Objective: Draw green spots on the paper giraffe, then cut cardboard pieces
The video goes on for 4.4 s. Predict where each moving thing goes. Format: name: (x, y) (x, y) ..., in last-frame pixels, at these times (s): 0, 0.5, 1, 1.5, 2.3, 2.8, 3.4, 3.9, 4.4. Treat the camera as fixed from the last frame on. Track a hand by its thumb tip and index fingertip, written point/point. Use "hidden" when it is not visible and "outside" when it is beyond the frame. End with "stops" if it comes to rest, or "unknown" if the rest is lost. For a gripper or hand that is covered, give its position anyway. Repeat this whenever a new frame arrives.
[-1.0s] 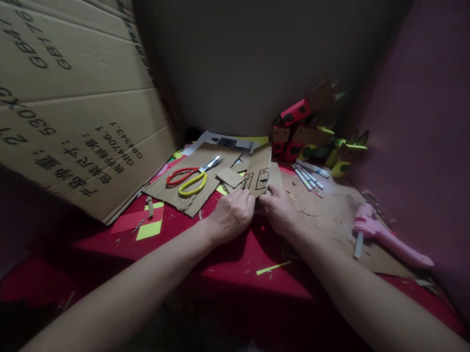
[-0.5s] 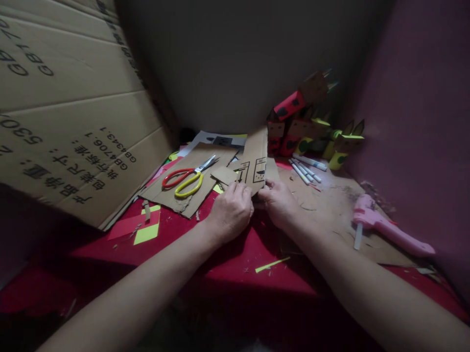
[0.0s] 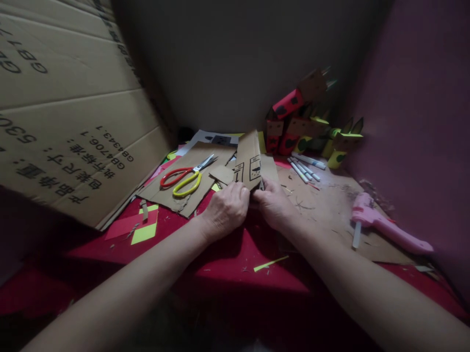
folded printed cardboard piece: (250, 164) (254, 164) (252, 167) (252, 167) (253, 167) (243, 167) (236, 167) (240, 166) (255, 156)
left hand: (245, 194)/(246, 200) (244, 194)/(245, 198) (243, 196)/(244, 200) (244, 195)/(245, 197) (240, 191)/(246, 188) (240, 184)/(245, 186) (245, 187)/(253, 177) (250, 188)/(259, 170) (255, 164)/(267, 152)
right hand: (251, 196)/(247, 182) (254, 194)/(250, 182) (250, 195)/(248, 180) (251, 196)/(248, 183) (250, 194)/(248, 180) (250, 195)/(246, 177) (247, 198)/(247, 181) (246, 197)/(251, 183) (256, 175)/(256, 164)

